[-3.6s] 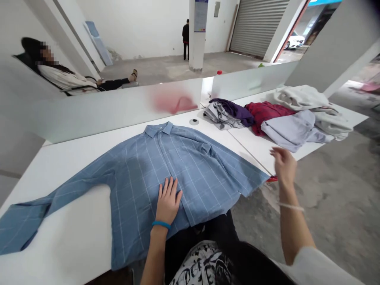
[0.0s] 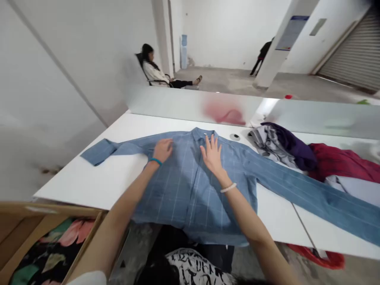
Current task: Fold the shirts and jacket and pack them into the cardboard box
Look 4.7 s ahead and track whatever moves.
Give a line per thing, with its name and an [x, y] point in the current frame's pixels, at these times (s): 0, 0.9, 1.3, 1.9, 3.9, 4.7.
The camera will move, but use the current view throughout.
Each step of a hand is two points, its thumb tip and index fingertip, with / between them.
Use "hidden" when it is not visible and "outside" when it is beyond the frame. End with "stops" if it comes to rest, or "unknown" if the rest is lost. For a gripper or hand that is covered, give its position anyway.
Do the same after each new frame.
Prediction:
blue checked shirt: [196, 182] [195, 182] [196, 184] [197, 183] [189, 173] [190, 177]
left hand: [172, 147]/[175, 144] [68, 146]/[71, 146] [50, 162]/[52, 164] [129, 155]/[129, 148] [168, 218]/[169, 213] [170, 235]/[168, 236]
right hand: [203, 148]/[208, 138] [186, 157]/[191, 149] [187, 157]/[191, 149] [188, 154]/[192, 149] [247, 156]/[248, 153] [226, 155]/[228, 148]

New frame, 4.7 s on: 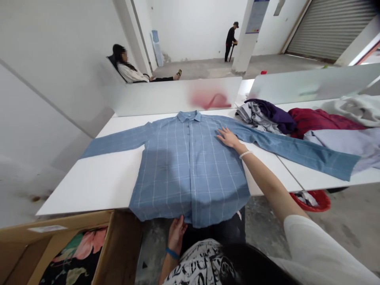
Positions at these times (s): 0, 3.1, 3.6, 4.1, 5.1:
left hand: [183, 216]/[181, 219] [169, 136]/[169, 132] [169, 135]/[169, 130] stops

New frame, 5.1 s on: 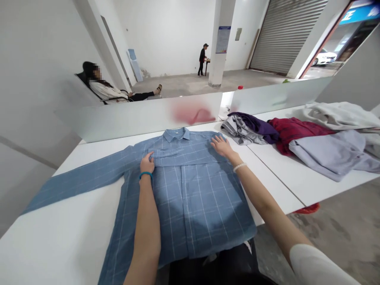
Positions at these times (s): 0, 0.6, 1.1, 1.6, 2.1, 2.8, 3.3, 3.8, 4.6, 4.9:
left hand: [152, 159]/[153, 152] [152, 159]/[152, 153] [86, 183]/[78, 176] [44, 198]/[63, 188] [80, 159]/[84, 159] [123, 180]/[121, 167] [124, 174]/[124, 166] [123, 177]/[126, 165] [123, 176]/[124, 163] [122, 174]/[121, 164]
right hand: [212, 145]/[212, 140] [183, 157]/[182, 149] [151, 175]/[152, 165] [151, 174]/[152, 167] [153, 168]/[152, 163] [193, 142]/[185, 141] [205, 138]/[202, 136] [193, 146]/[193, 146] [209, 150]/[210, 144] [211, 148]/[209, 144]

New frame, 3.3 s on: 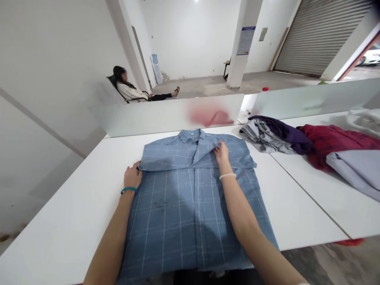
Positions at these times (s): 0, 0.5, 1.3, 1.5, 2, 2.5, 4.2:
left hand: [140, 168]/[141, 161] [138, 172]/[142, 160] [139, 171]/[140, 158] [138, 168]/[138, 159] [139, 170]/[144, 161] [146, 171]/[148, 164] [124, 282]/[110, 272]
right hand: [222, 141]/[218, 139] [208, 148]/[208, 148] [226, 154]/[226, 147] [228, 152]/[226, 147] [230, 143]/[228, 138] [212, 150]/[216, 145] [257, 275]/[243, 247]

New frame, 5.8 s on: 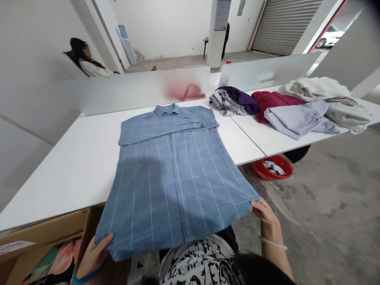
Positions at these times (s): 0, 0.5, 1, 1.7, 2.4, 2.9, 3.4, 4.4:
blue checked shirt: [175, 170] [178, 170] [170, 137] [175, 152] [177, 150] [176, 150] [176, 150] [174, 145]
right hand: [248, 202]/[245, 207] [251, 173]/[238, 168] [193, 111]/[193, 115] [201, 131]/[202, 126] [214, 125]/[216, 124] [177, 128]/[174, 123] [192, 123]/[195, 118] [204, 121]/[200, 118]

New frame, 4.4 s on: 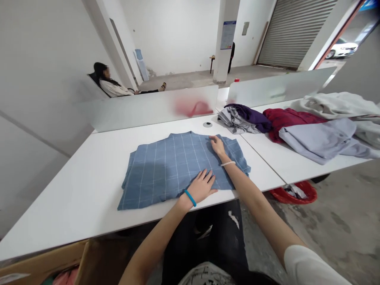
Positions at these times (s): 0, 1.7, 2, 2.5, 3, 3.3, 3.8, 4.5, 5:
blue checked shirt: [181, 168] [165, 173] [161, 178] [161, 180] [164, 184] [166, 184] [170, 193] [175, 206] [186, 209]
left hand: [218, 191]/[215, 178] [117, 172]/[140, 165] [142, 182]/[137, 171] [139, 172]/[138, 163] [140, 169]/[130, 159] [183, 141]/[181, 135] [186, 143]/[183, 141] [164, 159]/[162, 158] [169, 169]/[166, 169]
right hand: [213, 140]/[209, 136] [139, 198]/[141, 179] [129, 227]/[131, 207] [183, 213]/[164, 203] [201, 211]/[180, 205] [201, 212]/[179, 199] [207, 221]/[191, 214] [207, 222]/[209, 208] [216, 219]/[213, 214]

